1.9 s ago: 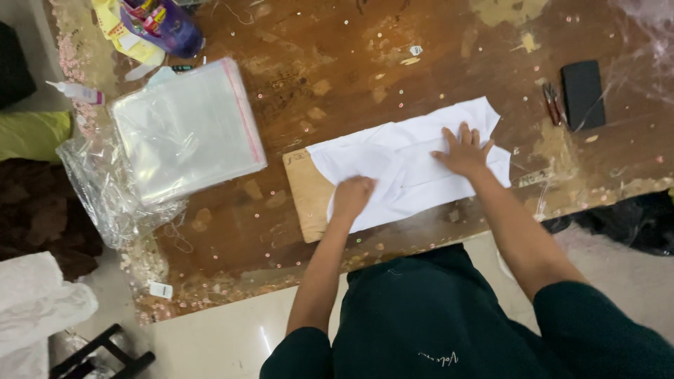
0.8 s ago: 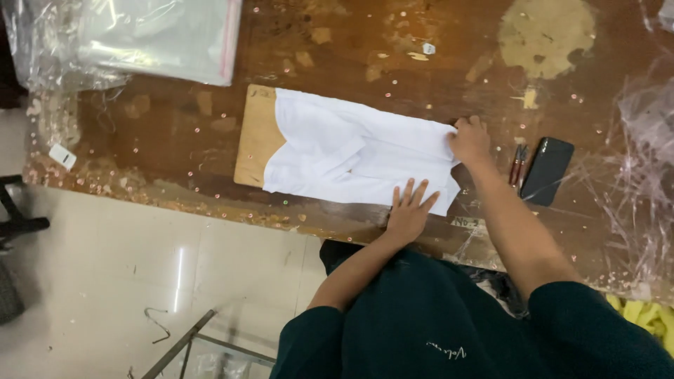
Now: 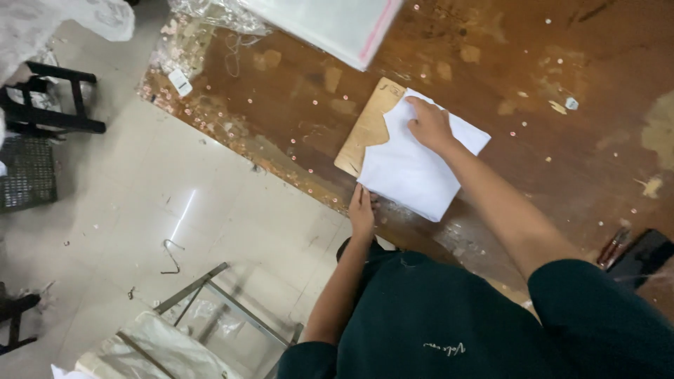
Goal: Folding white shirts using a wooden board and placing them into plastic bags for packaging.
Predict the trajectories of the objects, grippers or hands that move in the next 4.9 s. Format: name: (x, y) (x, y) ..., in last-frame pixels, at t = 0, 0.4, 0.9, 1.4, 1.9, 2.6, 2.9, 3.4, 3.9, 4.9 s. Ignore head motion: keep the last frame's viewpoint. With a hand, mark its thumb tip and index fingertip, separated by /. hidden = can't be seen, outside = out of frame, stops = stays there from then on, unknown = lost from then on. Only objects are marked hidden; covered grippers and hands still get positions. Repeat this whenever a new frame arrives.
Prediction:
white collared shirt: (416, 163) (413, 165) (423, 149) (416, 159) (419, 163) (426, 160) (428, 158) (432, 160) (427, 167) (439, 157)
wooden folding board: (374, 132) (379, 132) (435, 197) (424, 208) (426, 214) (439, 211) (437, 221) (528, 280) (567, 96) (567, 96)
left hand: (367, 188)/(359, 182) (364, 177)/(356, 178) (367, 207)/(371, 205) (379, 209)/(373, 199) (389, 204)/(378, 198) (413, 150)/(415, 129) (435, 136)/(440, 116) (438, 151)/(444, 127) (405, 190)/(394, 174) (419, 197)/(415, 173)
right hand: (414, 120)/(409, 98) (428, 128)/(440, 116) (482, 155)/(479, 145) (469, 176)/(475, 171) (469, 177)/(476, 177) (448, 232)/(441, 230) (444, 243)/(438, 248) (578, 317)/(574, 321) (595, 185)/(605, 190) (432, 179)/(433, 171)

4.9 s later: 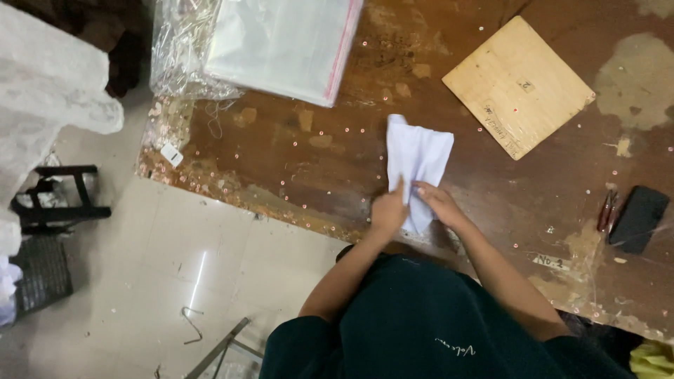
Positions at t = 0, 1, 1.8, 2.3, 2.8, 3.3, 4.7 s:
white collared shirt: (417, 168) (418, 170) (495, 210) (503, 219) (453, 210) (399, 187) (390, 181)
clear plastic bag: hidden (282, 25) (383, 169) (386, 168) (391, 167) (379, 173) (391, 186)
left hand: (409, 209)/(400, 188) (322, 80)/(323, 80) (415, 225)/(408, 216) (434, 192)/(440, 178) (440, 217)/(455, 205) (439, 227)/(449, 212) (386, 210)/(371, 197)
right hand: (416, 190)/(416, 183) (417, 174)/(423, 183) (491, 222)/(497, 234) (502, 241)/(508, 236) (458, 232)/(459, 226) (420, 216)/(422, 211) (413, 203)/(414, 187)

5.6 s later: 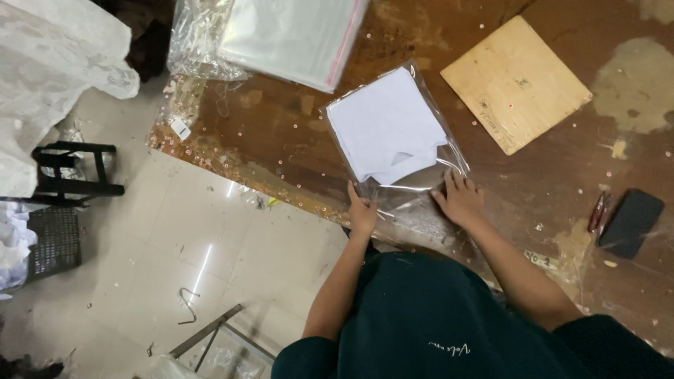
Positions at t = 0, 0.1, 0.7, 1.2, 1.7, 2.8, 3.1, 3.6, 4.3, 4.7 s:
white collared shirt: (386, 126) (392, 128) (389, 135) (389, 135) (388, 126) (394, 133) (396, 151) (400, 146) (402, 157) (409, 161)
clear plastic bag: (394, 142) (400, 144) (396, 148) (396, 148) (390, 142) (396, 142) (398, 153) (402, 151) (402, 157) (409, 161)
left hand: (372, 203)/(348, 181) (374, 207)/(352, 189) (373, 221)/(372, 205) (364, 205)/(372, 206) (338, 190)/(338, 186) (353, 205)/(351, 203) (349, 191)/(348, 193) (396, 206)/(393, 180) (405, 230)/(404, 205) (414, 237)/(425, 223)
right hand: (436, 191)/(446, 173) (433, 196)/(446, 176) (382, 225)/(378, 221) (381, 228)/(384, 228) (624, 211)/(620, 205) (449, 193)/(443, 189) (448, 192)/(448, 200) (395, 215)/(392, 187) (438, 168)/(439, 179) (437, 116)/(439, 118)

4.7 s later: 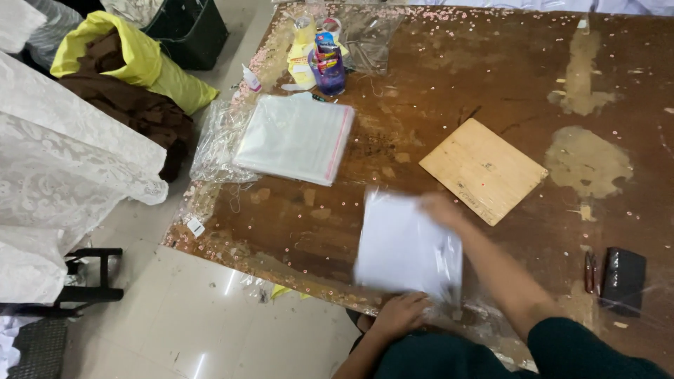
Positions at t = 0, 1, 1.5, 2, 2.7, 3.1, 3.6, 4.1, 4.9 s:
white collared shirt: (409, 244) outside stops
clear plastic bag: (409, 244) outside stops
left hand: (425, 318)/(433, 303) (448, 311)/(456, 295) (435, 370)/(458, 378) outside outside outside outside outside outside
right hand: (426, 204)/(428, 206) (456, 312)/(456, 291) (442, 371)/(457, 362) outside outside outside outside outside outside

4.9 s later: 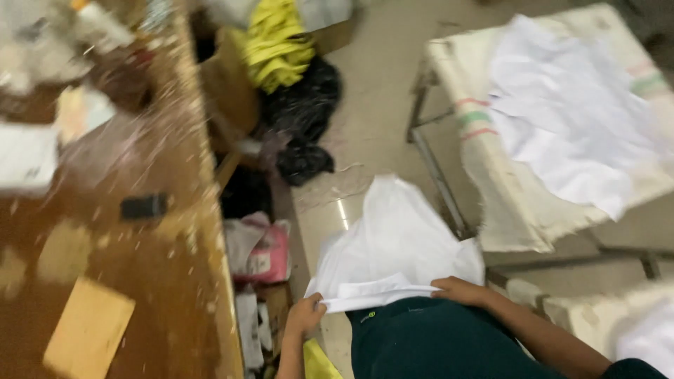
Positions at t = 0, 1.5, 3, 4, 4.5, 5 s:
wooden folding board: (90, 332) (90, 332) (90, 332) (79, 334) (79, 337) (102, 376)
white collared shirt: (392, 253) (120, 322) (177, 358) (164, 357) stops
left hand: (322, 306)/(321, 303) outside outside outside outside outside
right hand: (429, 292)/(431, 298) (17, 356)/outside (162, 339)/(156, 322) (65, 305)/(60, 301) (58, 326)/(62, 303) unknown

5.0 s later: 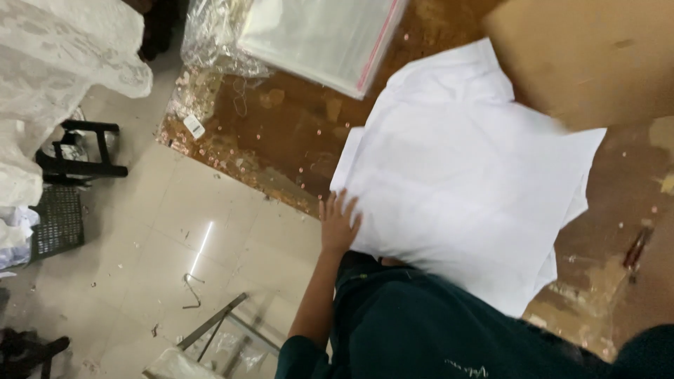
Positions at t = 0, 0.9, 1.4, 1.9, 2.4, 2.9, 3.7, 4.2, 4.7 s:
wooden folding board: (502, 125) (376, 180) (370, 168) stops
white collared shirt: (463, 179) (463, 179) (463, 179) (462, 196) (481, 195) (478, 189) (482, 182) (486, 177) (485, 167)
left hand: (359, 215)/(356, 197) (318, 194)/(316, 178) (307, 227)/(305, 235) (351, 263)/(346, 252) (368, 195)/(373, 194) (380, 232)/(385, 218) (391, 211)/(391, 192) (394, 201)/(392, 183) (422, 95)/(419, 73)

